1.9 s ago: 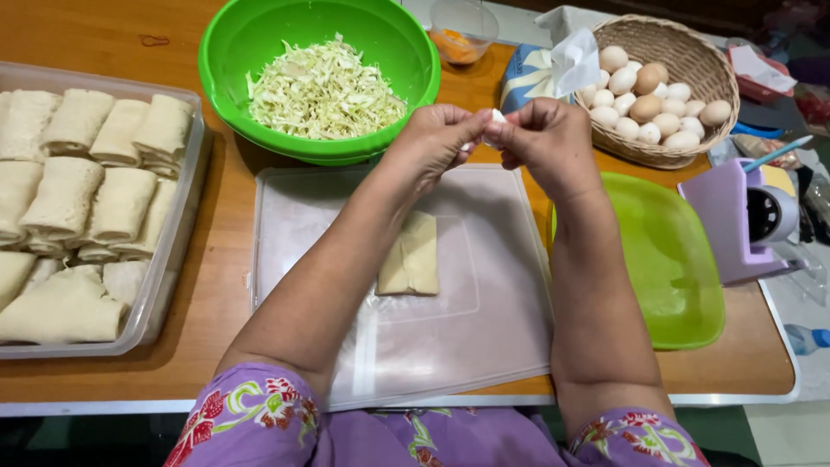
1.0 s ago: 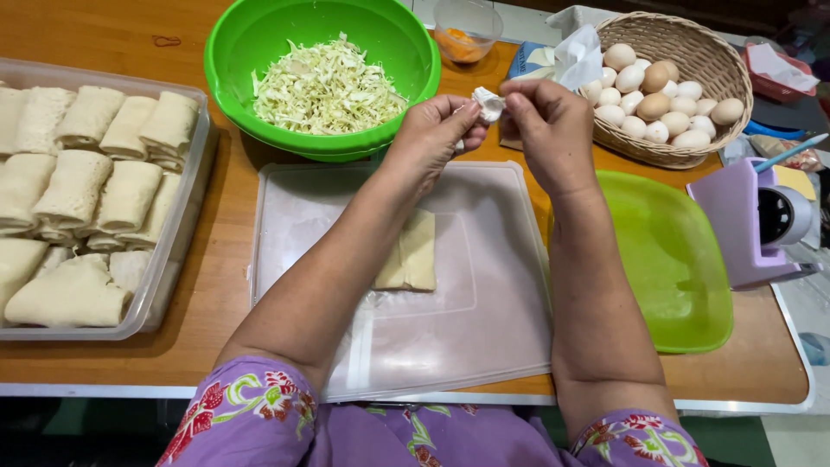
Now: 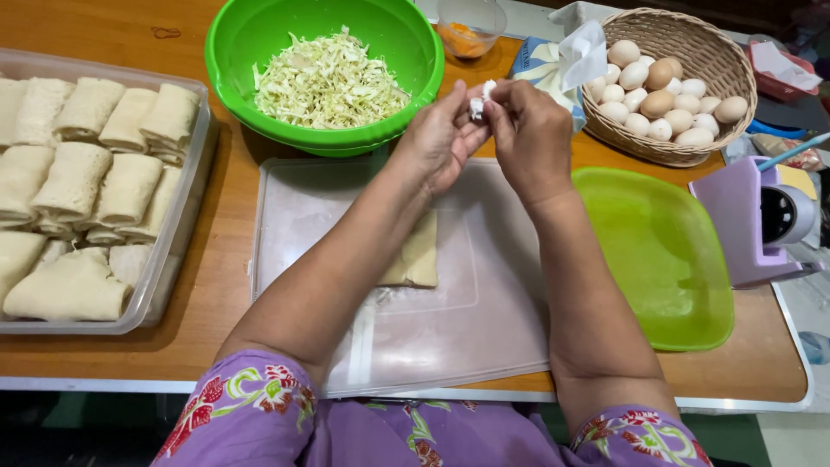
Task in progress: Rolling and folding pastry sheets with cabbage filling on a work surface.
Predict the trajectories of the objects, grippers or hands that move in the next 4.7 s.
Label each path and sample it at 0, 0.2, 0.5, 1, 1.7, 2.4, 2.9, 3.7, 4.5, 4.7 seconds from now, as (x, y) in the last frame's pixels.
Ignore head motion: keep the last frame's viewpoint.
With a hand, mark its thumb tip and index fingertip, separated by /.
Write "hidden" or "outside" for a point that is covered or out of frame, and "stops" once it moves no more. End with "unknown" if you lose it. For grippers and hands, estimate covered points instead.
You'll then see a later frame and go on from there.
crumpled white tissue: (480, 101) (488, 94) (523, 80) (494, 99) (450, 128) (484, 85) (479, 107) hidden hidden hidden
left hand: (452, 79)/(492, 88) (453, 72)/(496, 85) (436, 63)/(495, 84) (434, 63)/(496, 70) (410, 51)/(482, 39) (412, 44)/(484, 37) (406, 44)/(484, 42) (464, 58)/(532, 102) (511, 167)/(525, 95) (512, 186)/(530, 110)
right hand: (490, 103)/(503, 97) (488, 105)/(497, 89) (523, 80)/(524, 70) (477, 118)/(476, 107) (465, 126)/(464, 114) (489, 101)/(489, 79) (479, 112)/(482, 94) (496, 88)/(524, 109) (519, 71)/(508, 89) (521, 69)/(516, 86)

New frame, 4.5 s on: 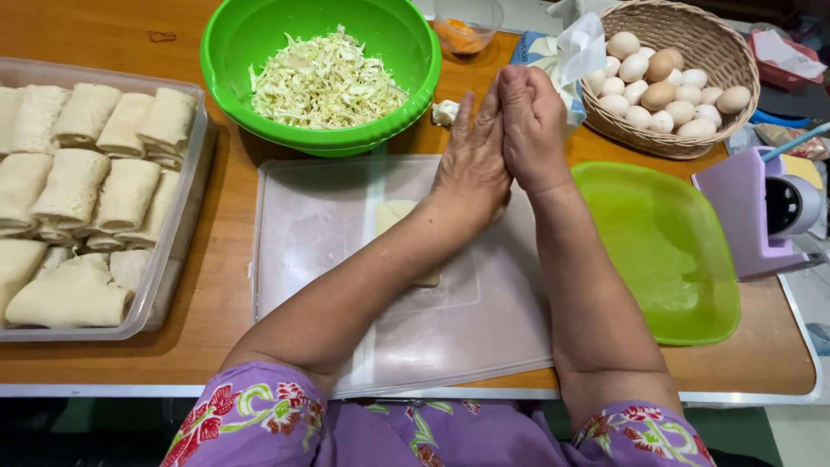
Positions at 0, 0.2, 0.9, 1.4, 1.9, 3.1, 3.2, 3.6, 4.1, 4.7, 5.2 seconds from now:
crumpled white tissue: hidden hidden (551, 72) (546, 65) (542, 58) (481, 87) (460, 100) (490, 105) (466, 151) stops
folded pale pastry sheet: (398, 215) (398, 215) (398, 215) (398, 215) (398, 215) (398, 215) (398, 215) (398, 215) (398, 215) (407, 247) (398, 247)
left hand: (507, 168)/(519, 96) (508, 188)/(525, 112) (501, 89)/(532, 94) (460, 59)/(539, 112) (429, 50)/(507, 61) (384, 40)/(468, 35) (383, 41)/(468, 35) (420, 3)/outside (399, 215)/(407, 205) (378, 231)/(384, 214) (380, 253)/(384, 238)
right hand: (513, 73)/(502, 90) (515, 71)/(511, 88) (594, 45)/(547, 62) (492, 81)/(520, 114) (556, 65)/(539, 58) (479, 101)/(478, 94) (473, 106)/(474, 98) (496, 108)/(500, 102) (510, 126)/(493, 103) (424, 219)/(418, 202) (430, 229)/(415, 218)

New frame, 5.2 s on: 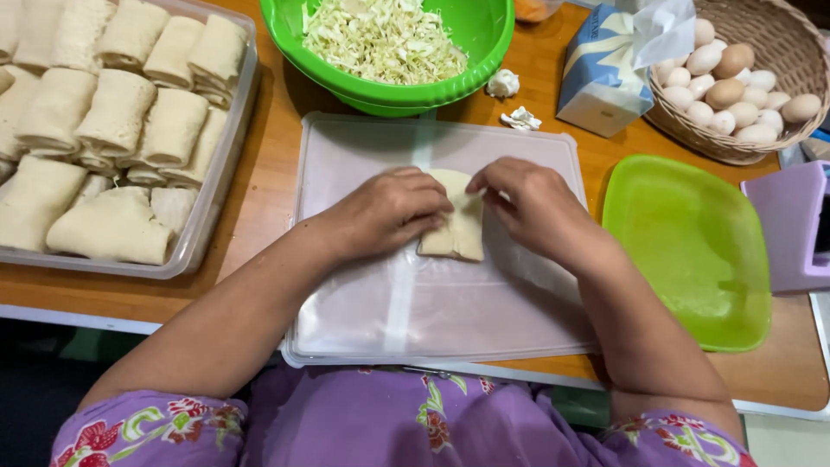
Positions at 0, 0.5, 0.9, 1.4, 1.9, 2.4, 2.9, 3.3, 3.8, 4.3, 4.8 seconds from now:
folded pale pastry sheet: (454, 217) (451, 217) (454, 213) (456, 203) (455, 203) (457, 196) (462, 189) (459, 179) (456, 179) (458, 175) (450, 177)
left hand: (438, 221)/(444, 206) (439, 267)/(446, 227) (431, 264)/(447, 223) (441, 236)/(454, 217) (434, 221)/(454, 204) (443, 207)/(441, 197) (442, 205)/(452, 184) (441, 215)/(454, 193) (442, 220)/(450, 187) (446, 215)/(451, 175) (443, 206)/(452, 174)
right hand: (490, 202)/(477, 189) (465, 275)/(468, 225) (467, 260)/(472, 223) (469, 238)/(478, 205) (476, 219)/(480, 196) (475, 211)/(473, 202) (477, 206)/(475, 190) (467, 217)/(467, 190) (466, 217)/(465, 184) (468, 205)/(472, 181) (464, 203)/(469, 189)

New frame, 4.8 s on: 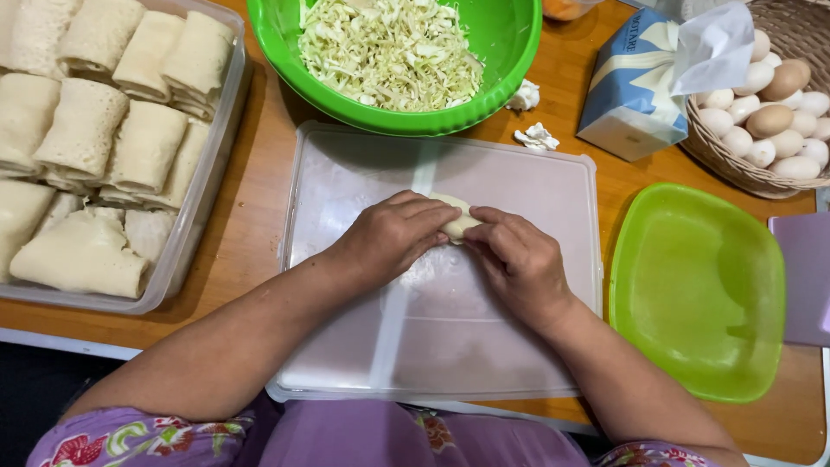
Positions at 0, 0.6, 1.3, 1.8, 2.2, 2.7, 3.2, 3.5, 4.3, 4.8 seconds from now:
folded pale pastry sheet: (455, 218) (457, 234) (457, 262) (442, 260) (445, 244) (440, 211) (446, 248) (456, 261) (447, 251) (450, 259)
left hand: (445, 243)/(457, 210) (443, 260)/(448, 228) (431, 316)/(478, 261) (409, 264)/(418, 238) (387, 276)/(388, 257) (364, 207)/(458, 247) (385, 175)/(460, 204) (418, 194)/(486, 225) (419, 215)/(433, 175) (430, 266)/(438, 250)
right hand: (468, 243)/(475, 230) (471, 264)/(472, 234) (472, 318)/(474, 283) (467, 293)/(473, 268) (421, 305)/(421, 267) (487, 212)/(476, 192) (493, 290)/(483, 256) (504, 236)/(505, 199) (470, 213)/(471, 186) (462, 259)/(460, 251)

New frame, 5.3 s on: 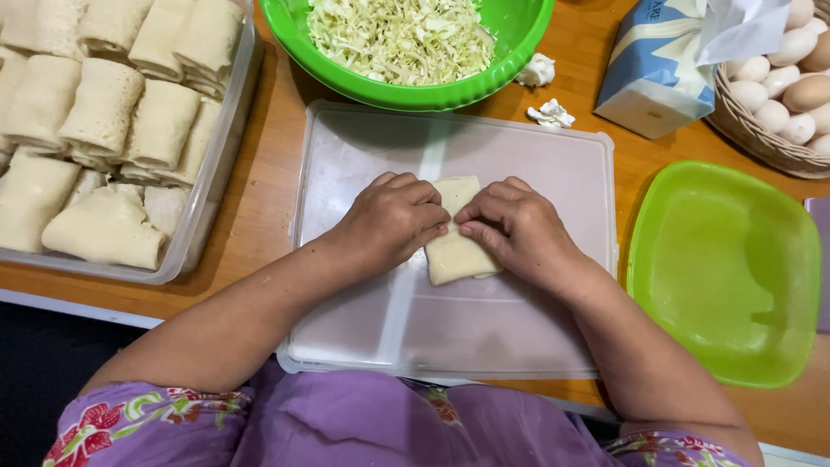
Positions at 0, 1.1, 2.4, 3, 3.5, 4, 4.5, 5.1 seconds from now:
folded pale pastry sheet: (456, 231) (454, 230) (453, 229) (454, 230) (452, 230) (456, 226) (460, 227) (456, 214)
left hand: (444, 235)/(442, 224) (445, 239)/(440, 226) (413, 236)/(433, 232) (411, 229)/(430, 229) (410, 224)/(426, 221) (439, 262)/(444, 244) (441, 299)/(453, 266) (438, 238)/(451, 215)
right hand: (466, 229)/(465, 220) (457, 227)/(466, 221) (470, 244)/(456, 232) (468, 241)/(450, 228) (465, 244)/(446, 228) (488, 262)/(480, 242) (491, 274)/(485, 248) (479, 230)/(473, 211)

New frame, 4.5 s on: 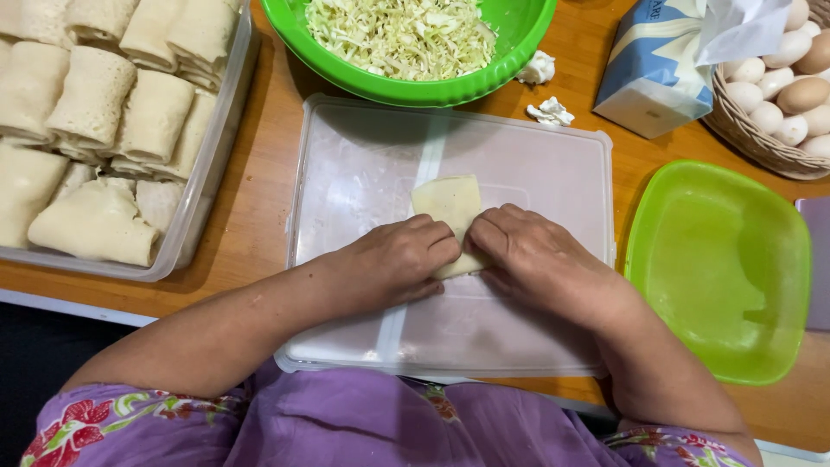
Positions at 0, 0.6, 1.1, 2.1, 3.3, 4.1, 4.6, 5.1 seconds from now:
folded pale pastry sheet: (455, 224) (452, 212) (450, 209) (448, 205) (441, 204) (439, 195) (445, 194) (447, 194)
left hand: (437, 297)/(448, 264) (433, 236)/(447, 213) (424, 232)/(441, 218) (428, 232)/(438, 214) (427, 198)/(428, 185) (424, 223)/(436, 202) (430, 220)/(438, 193) (439, 221)/(444, 190)
right hand: (487, 272)/(481, 246) (475, 228)/(469, 209) (472, 240)/(466, 225) (464, 239)/(454, 206) (460, 204)/(462, 185) (449, 231)/(451, 172) (460, 216)/(459, 164) (466, 209)/(462, 165)

